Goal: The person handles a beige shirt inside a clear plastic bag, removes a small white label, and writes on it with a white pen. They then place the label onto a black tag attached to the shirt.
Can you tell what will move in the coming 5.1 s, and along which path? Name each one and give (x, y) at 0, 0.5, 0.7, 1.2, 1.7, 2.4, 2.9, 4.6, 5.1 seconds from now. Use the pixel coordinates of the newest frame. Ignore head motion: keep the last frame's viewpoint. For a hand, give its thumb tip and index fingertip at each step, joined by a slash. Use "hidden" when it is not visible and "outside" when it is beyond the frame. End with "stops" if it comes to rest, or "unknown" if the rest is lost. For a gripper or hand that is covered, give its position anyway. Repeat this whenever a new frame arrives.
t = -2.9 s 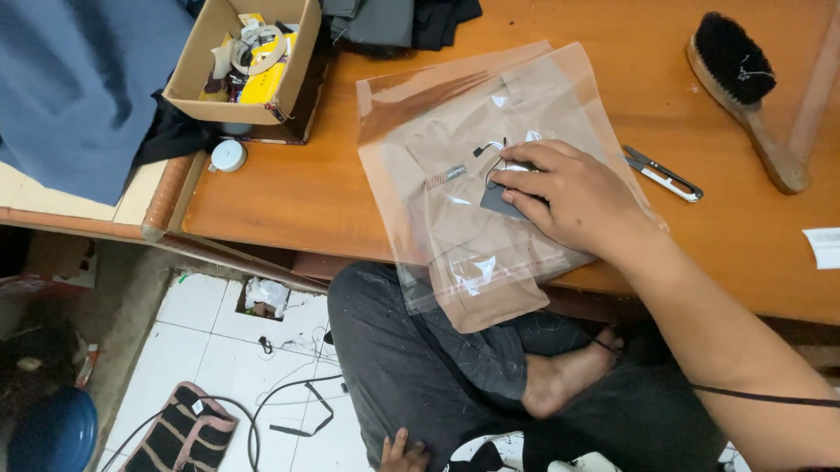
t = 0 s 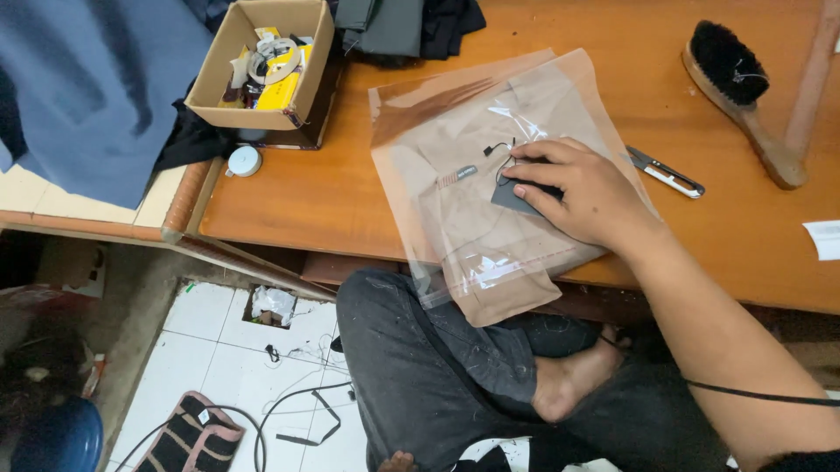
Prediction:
right hand: (514, 187)/(506, 176) (513, 189)/(505, 177) (513, 185)/(505, 175) (514, 189)/(502, 176) (517, 191)/(506, 179) (520, 194)/(508, 180) (526, 195)/(514, 180) (531, 192)/(521, 181) (527, 180)/(516, 168)

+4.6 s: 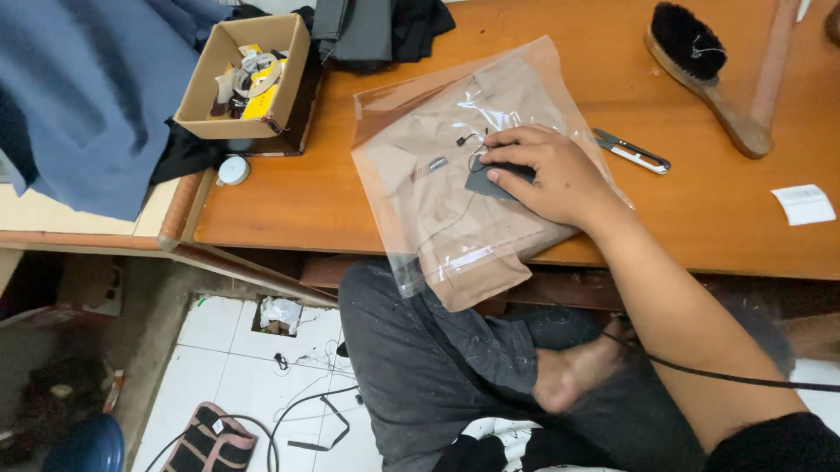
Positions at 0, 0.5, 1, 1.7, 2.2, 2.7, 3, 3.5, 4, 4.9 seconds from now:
black hang tag: (493, 180) (494, 174) (493, 174) (510, 194) (522, 197) (562, 183) (728, 144) (684, 201) stops
small white barcode label: (803, 205) (803, 205) (803, 205) (803, 205) (803, 205) (803, 205) (803, 205) (803, 205) (784, 208) (601, 208)
clear plastic bag: (482, 167) (482, 167) (482, 167) (482, 167) (482, 180) (480, 179) (469, 161) (472, 138) (475, 148) (475, 148)
right hand: (491, 172)/(482, 163) (486, 161)/(476, 151) (488, 161)/(475, 151) (498, 187)/(498, 191) (508, 214)/(511, 192) (593, 200)/(573, 178) (764, 151)/(754, 125) (676, 210)/(687, 197) (793, 193)/(817, 189) (624, 199)/(632, 165)

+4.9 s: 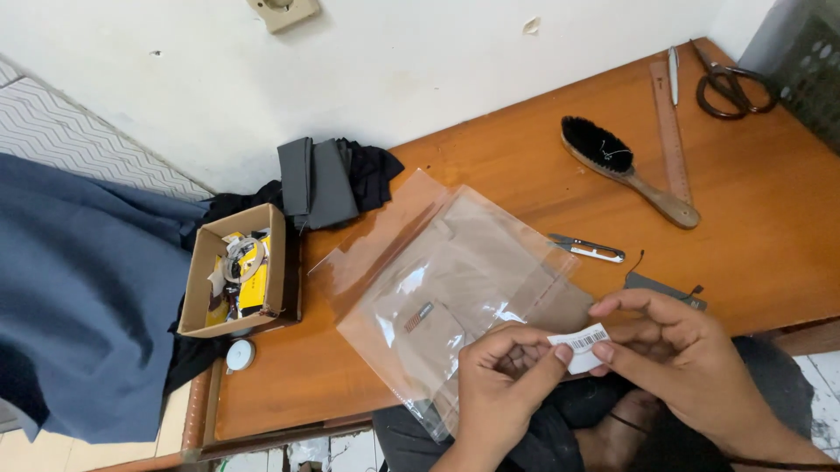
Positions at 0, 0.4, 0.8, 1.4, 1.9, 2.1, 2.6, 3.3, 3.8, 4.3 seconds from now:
small white barcode label: (580, 347) (574, 335) (562, 336) (569, 338) (576, 348) (574, 350) (562, 364) (354, 387) (281, 318) (337, 343)
open cardboard box of supplies: (234, 271) (234, 271) (234, 271) (234, 271) (234, 271) (234, 271) (234, 271) (234, 271) (238, 269) (281, 297)
left hand: (566, 348)/(560, 345) (561, 329)/(551, 336) (538, 325)/(552, 314) (549, 329)/(563, 322) (578, 353)/(579, 335) (570, 349)/(574, 333) (564, 352)/(561, 348) (344, 385)/(348, 377) (274, 321)/(276, 322) (321, 356)/(319, 343)
right hand: (596, 353)/(591, 317) (609, 308)/(594, 304) (722, 275)/(706, 269) (599, 353)/(596, 326) (598, 353)/(603, 346) (594, 356)/(599, 350) (586, 363)/(596, 367) (625, 320)/(617, 304) (628, 310)/(616, 302) (413, 255)/(397, 247)

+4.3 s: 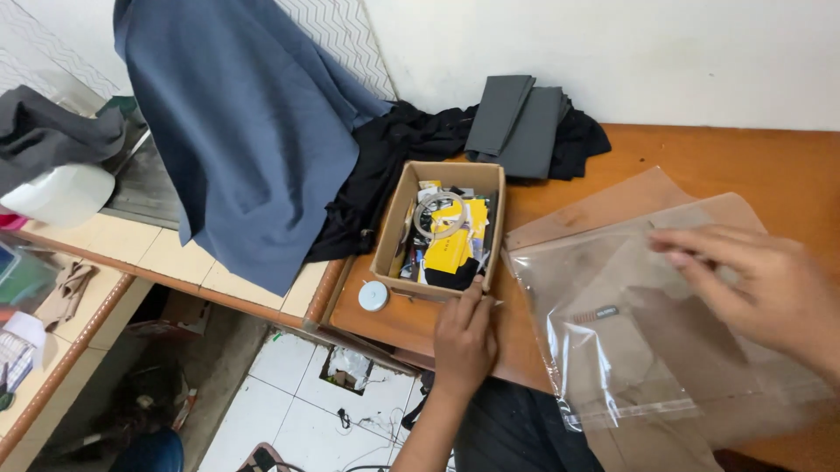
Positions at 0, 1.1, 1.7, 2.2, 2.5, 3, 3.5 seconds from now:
small white barcode label: (496, 303) (517, 308) (518, 307) (516, 305) (516, 305) (511, 304) hidden
clear plastic bag: (663, 315) (653, 298) stops
open cardboard box of supplies: (441, 229) (460, 246) (461, 248) (463, 245) (464, 246) (466, 243) (456, 210)
black marker: hidden hidden hidden hidden hidden (553, 235) (731, 293)
left hand: (487, 310)/(490, 296) (513, 309)/(506, 311) (515, 310)/(504, 315) (512, 315)/(503, 313) (513, 309)/(502, 313) (508, 309)/(502, 307) (483, 283)/(486, 277)
right hand: (676, 260)/(654, 242) (503, 219)/(504, 225) (491, 217)/(481, 199) (509, 218)/(502, 213) (529, 223)/(525, 225) (556, 192)/(556, 196) (806, 296)/(805, 278)

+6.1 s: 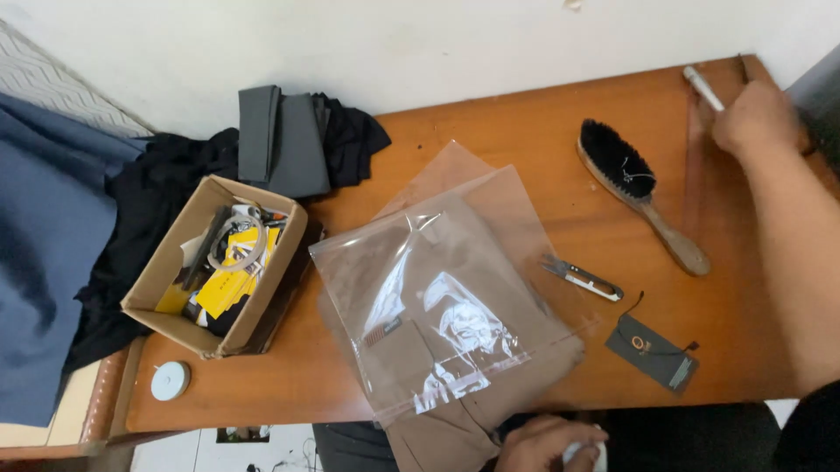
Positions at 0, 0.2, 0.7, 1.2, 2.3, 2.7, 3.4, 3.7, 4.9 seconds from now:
small white barcode label: (587, 455) (559, 409) (563, 380) (559, 381) (555, 377) (553, 376) (553, 377) (553, 377) (559, 366)
folded beige shirt: (446, 328) (439, 320) (425, 303) stops
white pen: (709, 94) (764, 106) (679, 404) (650, 364) (647, 368) (647, 367) (649, 367) (649, 369) (646, 351)
left hand: (591, 450)/(604, 434) (563, 400)/(572, 390) (571, 379)/(562, 370) (568, 378)/(554, 372) (567, 376)/(551, 370) (566, 376)/(550, 369) (566, 377)/(550, 368) (566, 377)/(550, 368) (557, 377)/(552, 359)
right hand: (723, 114)/(750, 53) (749, 131)/(738, 133) (607, 382)/(598, 359) (578, 359)/(590, 369) (575, 364)/(588, 370) (573, 362)/(588, 370) (574, 362)/(587, 371) (574, 362)/(588, 373) (575, 344)/(594, 363)

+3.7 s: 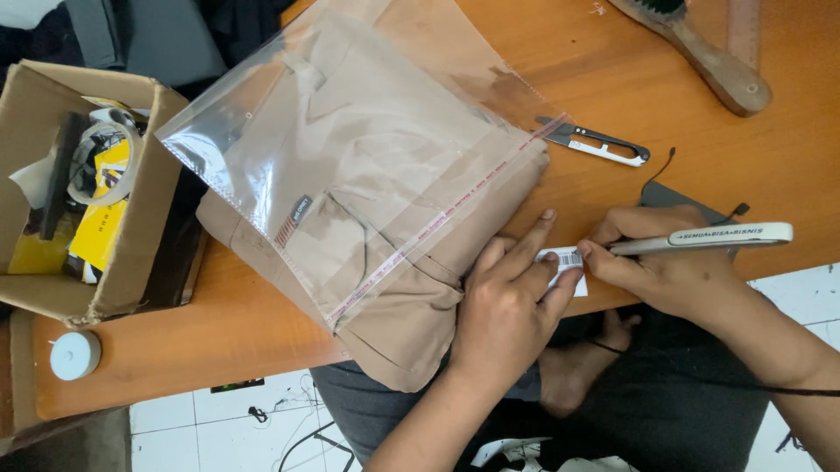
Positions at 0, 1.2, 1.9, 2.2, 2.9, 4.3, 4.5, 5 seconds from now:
small white barcode label: (562, 271) (569, 256) stops
white pen: (693, 240) (690, 216) stops
right hand: (584, 250)/(602, 262) (585, 226)/(611, 247) stops

